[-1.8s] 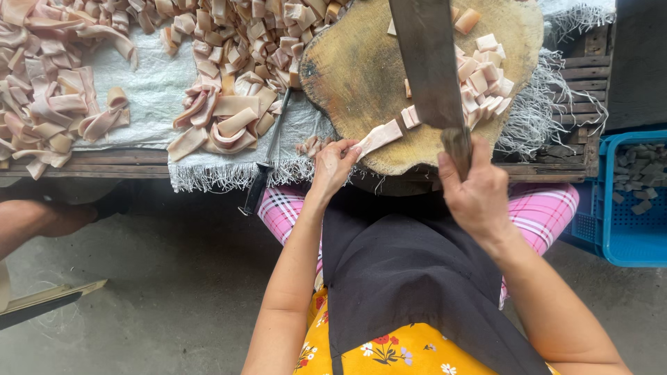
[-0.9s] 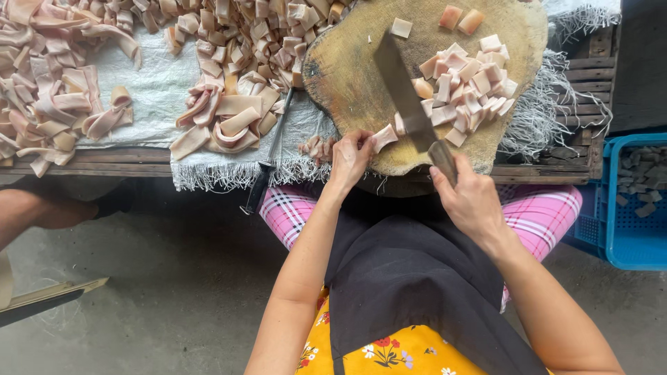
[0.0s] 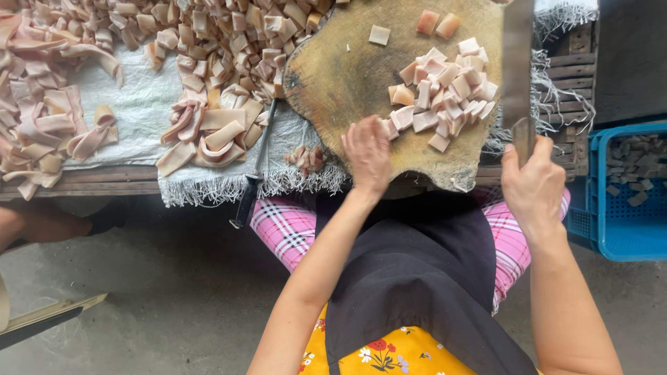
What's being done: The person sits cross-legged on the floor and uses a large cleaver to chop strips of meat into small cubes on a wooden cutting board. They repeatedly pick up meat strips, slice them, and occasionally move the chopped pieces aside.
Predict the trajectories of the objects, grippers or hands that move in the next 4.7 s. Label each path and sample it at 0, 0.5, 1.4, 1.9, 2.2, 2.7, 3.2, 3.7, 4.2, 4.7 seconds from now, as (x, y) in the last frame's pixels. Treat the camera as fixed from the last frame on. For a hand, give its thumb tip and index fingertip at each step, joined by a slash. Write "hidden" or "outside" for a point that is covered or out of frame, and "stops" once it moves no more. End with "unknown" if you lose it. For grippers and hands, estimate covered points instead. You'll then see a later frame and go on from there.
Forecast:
large cleaver: (518, 78) (454, 35) outside (416, 114) (409, 110) (432, 118) (449, 131) (430, 99) (436, 100) (464, 113)
bunch of chopped meat cubes: (444, 92) (408, 28) outside hidden hidden hidden hidden hidden hidden hidden
pale meat strip: hidden hidden hidden hidden (205, 129) (207, 121) (395, 155) (385, 154) (379, 157) (376, 162)
left hand: (386, 128)/(375, 116) (436, 75)/(430, 37) outside (218, 117)/(208, 92) (231, 143)/(221, 128) (215, 127)/(218, 117) (364, 179)/(371, 170) (353, 163)/(348, 157) (355, 163)/(351, 157) (352, 168)/(347, 163)
right hand: (507, 145)/(527, 140) (444, 100)/(466, 92) (388, 47)/(399, 30) (431, 169)/(447, 158) (424, 164)/(442, 156) (447, 172)/(460, 165) (463, 192)/(479, 181) (440, 189)/(460, 175) (444, 190)/(462, 174) (468, 182)/(477, 175)

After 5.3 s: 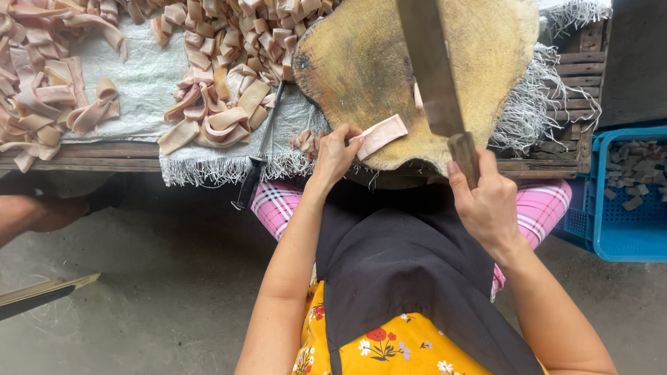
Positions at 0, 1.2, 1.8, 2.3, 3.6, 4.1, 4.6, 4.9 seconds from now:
large cleaver: (437, 83) (405, 95) (383, 122) (430, 115) (416, 117) (400, 130) (396, 127) (424, 79)
pale meat strip: hidden hidden hidden (209, 123) (389, 132) (381, 141) (379, 138) (377, 133)
left hand: (361, 140)/(356, 135) (366, 130)/(363, 124) (305, 134)/(300, 123) (228, 120)/(215, 110) (360, 145)/(356, 141) (362, 142)/(357, 139) (368, 134)/(364, 131) (368, 135)/(366, 132)
right hand: (451, 168)/(464, 155) (422, 184)/(438, 167) (416, 187)/(425, 169) (442, 169)/(457, 168) (437, 177)/(452, 168) (424, 185)/(439, 177) (420, 178)/(436, 171) (436, 170)/(450, 157)

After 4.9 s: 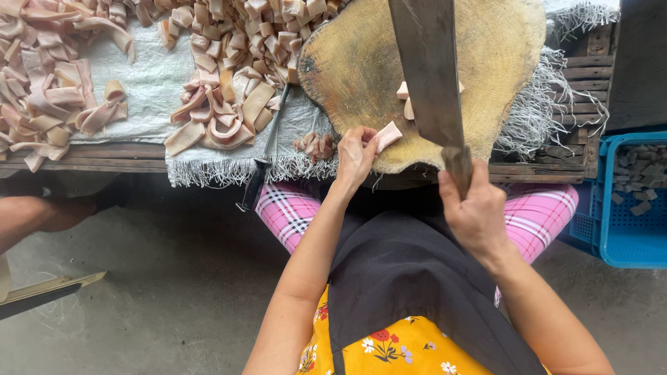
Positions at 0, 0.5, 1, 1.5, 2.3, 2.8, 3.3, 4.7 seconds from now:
large cleaver: (435, 83) (414, 107) (429, 127) (446, 116) (464, 84) (458, 90) (455, 92) (397, 130)
pale meat strip: (256, 103) (256, 103) (257, 103) (272, 108) (388, 142) (385, 143) (390, 141) (380, 144)
left hand: (376, 138)/(374, 135) (345, 133)/(345, 127) (252, 118)/(244, 105) (265, 99)/(279, 94) (355, 150)/(351, 145) (359, 147)/(355, 144) (364, 144)/(361, 141) (373, 145)/(369, 136)
right hand: (445, 175)/(459, 162) (435, 184)/(448, 167) (448, 182)/(462, 178) (459, 169)/(475, 171) (467, 177)/(484, 164) (464, 177)/(481, 165) (462, 179)/(477, 169) (423, 186)/(435, 179)

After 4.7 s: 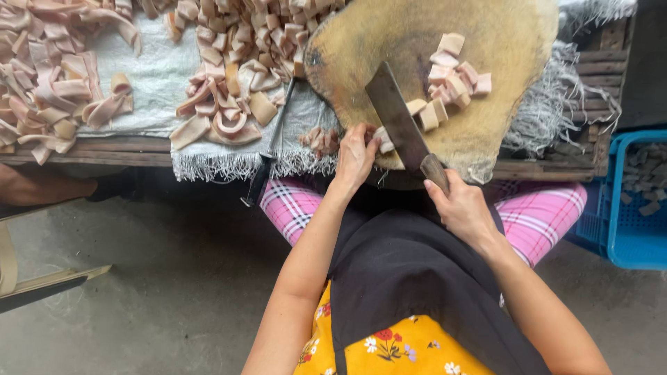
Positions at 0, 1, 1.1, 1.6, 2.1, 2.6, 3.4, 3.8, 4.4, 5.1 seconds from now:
large cleaver: (401, 125) (447, 116) (450, 115) (442, 114) (462, 80) (457, 80) (410, 126) (440, 85) (445, 81) (507, 120)
wide pale meat strip: hidden (248, 89) (243, 94) (386, 121) (388, 137) (388, 134) (390, 141) (390, 138) (412, 145) (438, 153)
left hand: (377, 140)/(372, 131) (249, 103)/(240, 93) (238, 108)/(237, 103) (360, 132)/(363, 123) (364, 142)/(356, 134) (367, 139)/(361, 133) (374, 140)/(369, 137) (379, 137)/(372, 134) (369, 127)/(368, 117) (441, 161)/(424, 137)
right hand: (427, 181)/(439, 174) (456, 174)/(474, 171) (458, 173)/(473, 173) (454, 173)/(468, 169) (466, 173)/(487, 157) (465, 170)/(483, 158) (432, 181)/(449, 171) (441, 175)/(460, 163) (467, 184)/(477, 166) (485, 183)/(493, 186)

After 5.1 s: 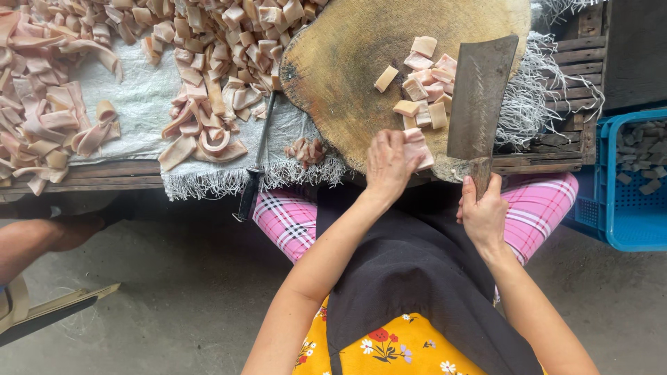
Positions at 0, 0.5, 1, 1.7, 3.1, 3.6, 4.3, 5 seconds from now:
large cleaver: (479, 112) (460, 108) (391, 111) (382, 128) (372, 104) (408, 113) (413, 101) (411, 101)
wide pale meat strip: (417, 150) (401, 131) (380, 143) (380, 138) hidden hidden hidden hidden
pale meat strip: hidden hidden hidden hidden hidden (228, 104) (315, 106) (378, 139)
left hand: (421, 158)/(402, 135) (388, 146)/(400, 114) (365, 146)/(355, 138) (361, 138)/(355, 135) (317, 126)/(302, 106) (238, 112)/(236, 98) (299, 117)/(304, 115) (354, 143)/(349, 140)
right hand: (465, 177)/(473, 178) (460, 174)/(471, 168) (414, 187)/(430, 171) (409, 188)/(425, 177) (407, 184)/(419, 171) (426, 171)/(443, 162) (428, 162)/(446, 154) (431, 163)/(445, 152)

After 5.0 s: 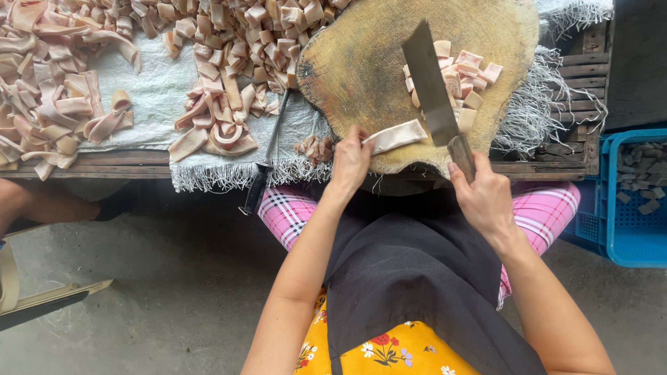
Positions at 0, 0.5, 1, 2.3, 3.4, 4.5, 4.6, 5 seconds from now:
large cleaver: (435, 99) (418, 113) (411, 114) (396, 115) (435, 119) (429, 78) (404, 86) (430, 80)
pale meat strip: hidden hidden hidden hidden (258, 81) (381, 135) stops
left hand: (371, 139)/(366, 137) (365, 142)/(363, 140) (366, 140)/(366, 137) (341, 136)/(336, 128) (262, 90)/(264, 85) (353, 144)/(349, 138) (356, 142)/(351, 136) (358, 141)/(354, 138)
right hand: (451, 161)/(464, 152) (442, 172)/(457, 163) (434, 176)/(448, 166) (425, 191)/(437, 175) (444, 175)/(459, 173) (439, 167)/(458, 150) (423, 170)/(440, 156) (441, 168)/(458, 154)

